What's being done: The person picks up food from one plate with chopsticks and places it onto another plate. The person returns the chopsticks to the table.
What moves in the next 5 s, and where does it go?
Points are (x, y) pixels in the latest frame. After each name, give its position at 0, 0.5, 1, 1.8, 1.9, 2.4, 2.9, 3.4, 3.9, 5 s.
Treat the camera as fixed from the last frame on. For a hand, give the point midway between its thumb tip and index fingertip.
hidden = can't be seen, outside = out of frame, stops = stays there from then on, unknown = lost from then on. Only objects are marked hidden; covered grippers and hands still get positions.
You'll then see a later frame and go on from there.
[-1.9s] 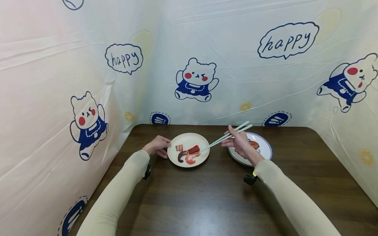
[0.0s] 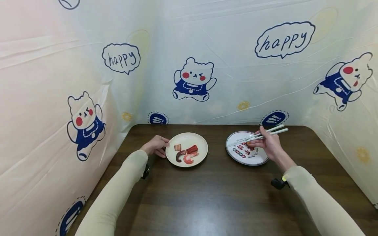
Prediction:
pair of pale green chopsticks: (260, 136) (272, 137) (276, 137) (285, 140) (284, 140) (283, 140) (281, 139) (279, 139) (276, 137) (272, 134)
round brown abalone-like food piece: (252, 143) (252, 143) (252, 143) (252, 143) (252, 143) (252, 143) (250, 142) (247, 143) (244, 142) (243, 140)
right hand: (253, 130) (265, 131) (271, 132) (278, 134) (278, 134) (276, 133) (275, 133) (274, 132) (270, 131) (267, 127)

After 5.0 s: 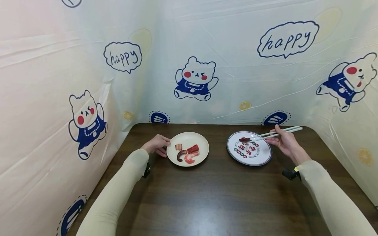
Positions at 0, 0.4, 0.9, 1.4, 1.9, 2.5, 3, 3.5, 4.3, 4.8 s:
pair of pale green chopsticks: (273, 134) (271, 133) (266, 131) (261, 132) (255, 130) (249, 130) (242, 130) (234, 130) (222, 133) (217, 133)
round brown abalone-like food piece: (245, 140) (244, 139) (239, 137) (235, 138) (230, 137) (224, 138) (218, 139) (210, 139) (198, 142) (193, 140)
right hand: (269, 128) (267, 127) (262, 126) (257, 126) (251, 125) (245, 125) (238, 124) (231, 124) (217, 127) (213, 127)

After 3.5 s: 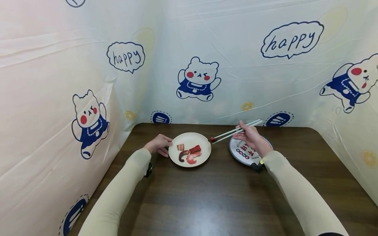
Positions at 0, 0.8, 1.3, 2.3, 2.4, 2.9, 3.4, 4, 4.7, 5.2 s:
pair of pale green chopsticks: (236, 131) (224, 134) (219, 133) (213, 134) (213, 134) (212, 133) (214, 132) (224, 132) (237, 137) (242, 139)
round brown abalone-like food piece: (213, 140) (200, 142) (195, 141) (190, 144) stops
right hand: (233, 125) (220, 127) (216, 127) (209, 128) (209, 128) (207, 127) (207, 127) (218, 126) (230, 131) (237, 133)

